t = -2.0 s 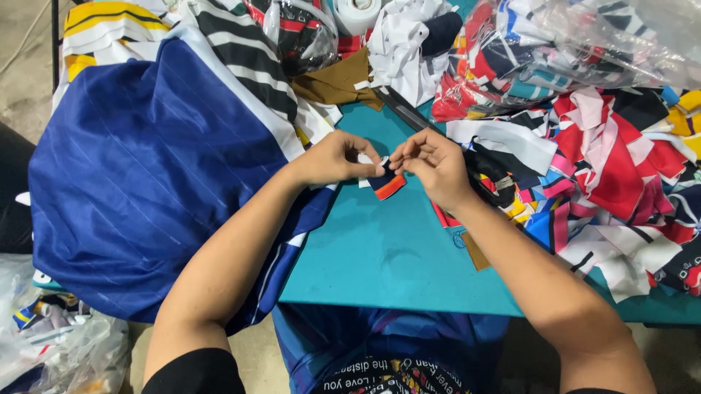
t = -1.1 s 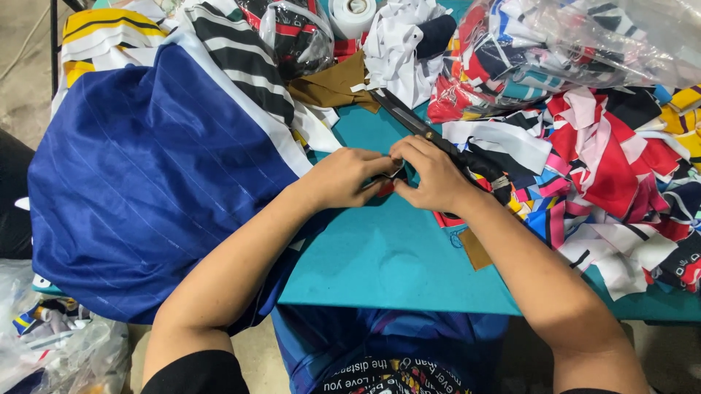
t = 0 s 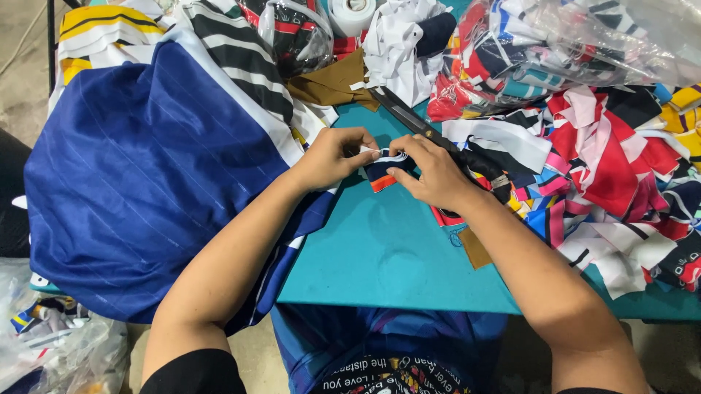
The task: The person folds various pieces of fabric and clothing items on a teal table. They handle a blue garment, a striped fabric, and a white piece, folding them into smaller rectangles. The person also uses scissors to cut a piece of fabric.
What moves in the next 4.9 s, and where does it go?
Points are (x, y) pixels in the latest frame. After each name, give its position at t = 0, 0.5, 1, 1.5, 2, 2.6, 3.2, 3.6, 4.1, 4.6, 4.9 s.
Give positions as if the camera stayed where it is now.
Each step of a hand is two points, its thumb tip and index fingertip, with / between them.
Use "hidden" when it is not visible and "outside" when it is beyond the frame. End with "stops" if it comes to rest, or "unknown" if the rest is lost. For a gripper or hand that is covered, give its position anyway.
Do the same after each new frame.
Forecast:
navy fabric strip with orange and white trim: (387, 170) (385, 168) (383, 165) (385, 164) (390, 167) (387, 166) (392, 162) (397, 160) (394, 162) (397, 163) (390, 165)
left hand: (375, 155)/(377, 154) (377, 155)/(379, 156) (387, 165)/(383, 159) (380, 165)/(380, 145) (380, 164)/(378, 157) (385, 165)/(384, 152) (381, 162)/(373, 146) (380, 157)/(381, 143) (384, 167)/(399, 144) (382, 164)/(398, 143) (383, 166)/(390, 157)
right hand: (392, 168)/(389, 153) (388, 166)/(390, 158) (389, 164)/(394, 161) (391, 158)/(394, 167) (392, 156)/(392, 152) (392, 166)/(389, 157) (396, 160)/(395, 154) (387, 162)/(391, 151) (391, 161)/(390, 154) (394, 162)/(395, 156) (400, 153)/(401, 144)

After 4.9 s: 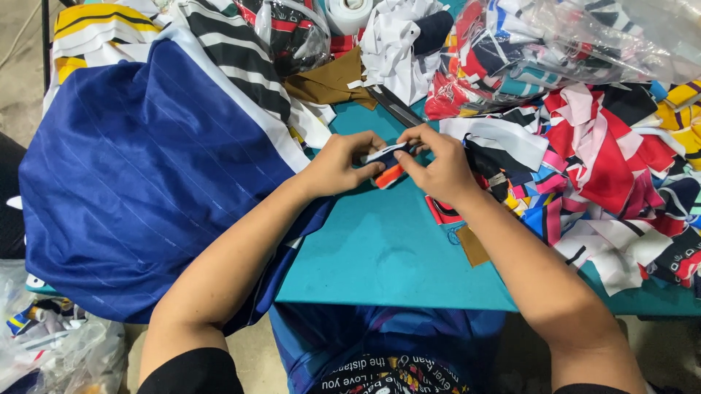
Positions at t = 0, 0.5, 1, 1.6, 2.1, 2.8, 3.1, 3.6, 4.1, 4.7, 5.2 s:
navy fabric strip with orange and white trim: (388, 164) (388, 165) (380, 162) (387, 151) (387, 149) (391, 145) (403, 138) (415, 126) (411, 131) (695, 39) hidden
left hand: (381, 165)/(388, 156) (376, 160)/(378, 164) (379, 148)/(385, 158) (376, 153)/(384, 147) (380, 152)/(382, 146) (391, 159)/(393, 149) (397, 151)/(404, 143) (419, 137)/(417, 146) (408, 138)/(409, 151) (416, 164)/(401, 167) (414, 167)/(402, 169)
right hand: (398, 152)/(399, 143) (393, 155)/(395, 146) (383, 159)/(382, 154) (389, 153)/(390, 146) (390, 152)/(392, 147) (395, 150)/(398, 147) (407, 138)/(406, 140) (423, 124)/(423, 132) (413, 135)/(409, 128) outside (570, 172)/(568, 163)

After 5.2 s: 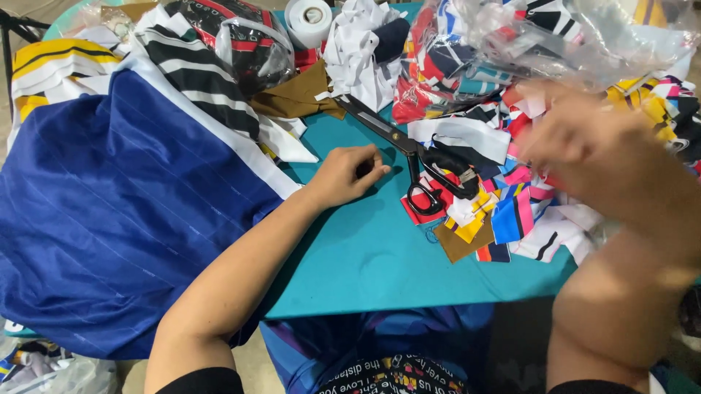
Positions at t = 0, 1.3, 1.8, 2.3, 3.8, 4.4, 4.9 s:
black fabric strip with white edges: (462, 140) (462, 140) (462, 140) (469, 134) (358, 161) (361, 150) (367, 150)
left hand: (387, 170)/(376, 173) (398, 185)/(383, 195) (495, 291)/(559, 217) (498, 176)/(466, 174) (353, 137)/(362, 149) (363, 143)/(355, 173) (366, 143)/(358, 159)
right hand: (529, 162)/(527, 153) (479, 234)/(508, 211) (465, 227)/(464, 206) (522, 225)/(519, 208) (479, 213)/(484, 189) (369, 168)/(373, 137) (385, 157)/(380, 153)

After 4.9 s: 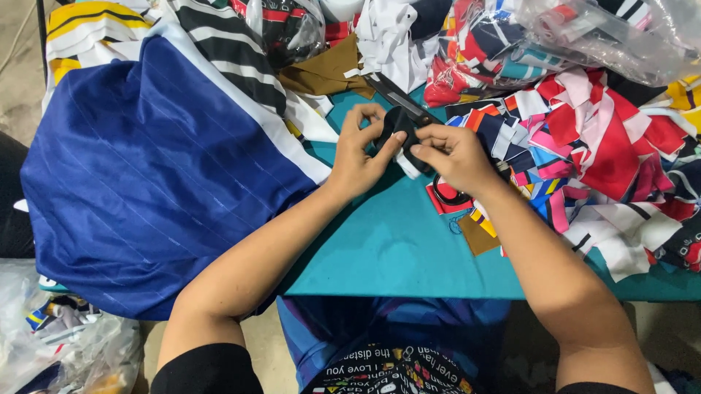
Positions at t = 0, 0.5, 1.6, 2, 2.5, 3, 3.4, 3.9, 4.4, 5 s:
black fabric strip with white edges: (399, 137) (402, 137) (407, 157) (417, 123) (417, 160) (406, 162) (411, 156) (420, 140) (390, 141) (371, 124)
left hand: (400, 130)/(390, 145) (374, 104)/(375, 130) (390, 137)/(398, 104) (408, 151)/(389, 110) (396, 147)/(401, 164) (409, 155)/(403, 162) (379, 139)/(394, 157) (389, 143)/(414, 132) (380, 118)/(388, 105) (368, 99)/(366, 97)
right hand: (416, 146)/(411, 140) (429, 150)/(420, 152) (422, 170)/(401, 139) (422, 103)/(409, 81) (428, 135)/(444, 75) (389, 193)/(384, 131) (406, 134)/(425, 130) (426, 146)/(421, 140) (401, 151)/(395, 135) (394, 156)/(409, 164)

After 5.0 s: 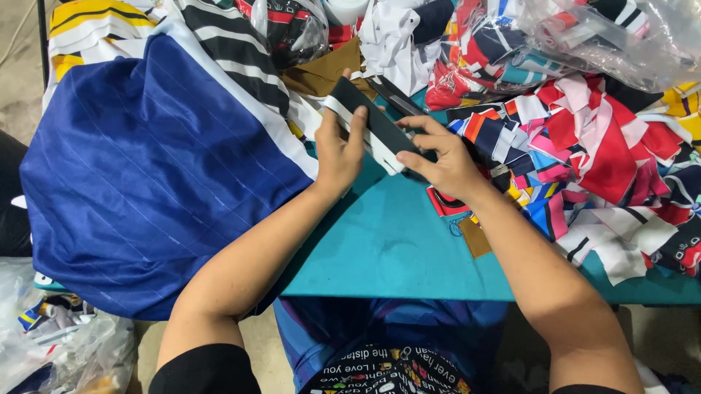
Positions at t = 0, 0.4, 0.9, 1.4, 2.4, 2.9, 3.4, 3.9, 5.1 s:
black fabric strip with white edges: (372, 126) (403, 143) (418, 137) (405, 150) (403, 150) (399, 145) (399, 142) (396, 138) (390, 133)
left hand: (370, 101)/(368, 99) (377, 108)/(369, 139) (392, 125)/(380, 124) (398, 127)/(386, 164) (397, 121)/(390, 153) (375, 112)/(375, 156) (383, 114)/(394, 155) (388, 111)/(381, 147) (384, 96)/(399, 132)
right hand: (395, 158)/(409, 165) (416, 132)/(411, 135) (428, 120)/(420, 118) (412, 140)/(402, 135) (404, 150)/(397, 136) (396, 150)/(398, 135) (392, 152)/(395, 149) (398, 151)/(395, 157) (401, 151)/(398, 148)

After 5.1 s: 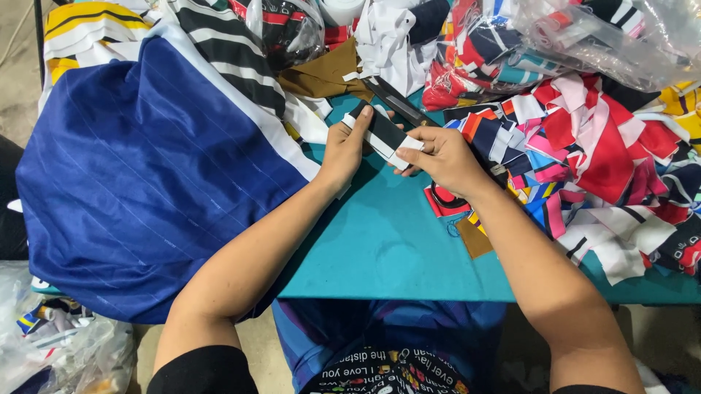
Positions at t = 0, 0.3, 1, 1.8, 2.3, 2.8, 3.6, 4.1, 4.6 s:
black fabric strip with white edges: (384, 135) (380, 129) (377, 131) (396, 126) (396, 136) (438, 129) (440, 137) (445, 136) (441, 145)
left hand: (378, 98)/(393, 134) (359, 100)/(363, 119) (315, 93)/(300, 79) (299, 91)/(309, 87) (299, 91)/(281, 84) (317, 136)/(344, 111) (334, 144)/(350, 130) (320, 148)/(336, 131) (348, 168)/(350, 169)
right hand: (396, 152)/(393, 149) (398, 152)/(398, 153) (459, 184)/(455, 186) (491, 166)/(493, 173) (497, 178)/(505, 181) (554, 140)/(554, 133) (555, 134)/(561, 146) (556, 137)/(558, 139) (540, 135)/(537, 140)

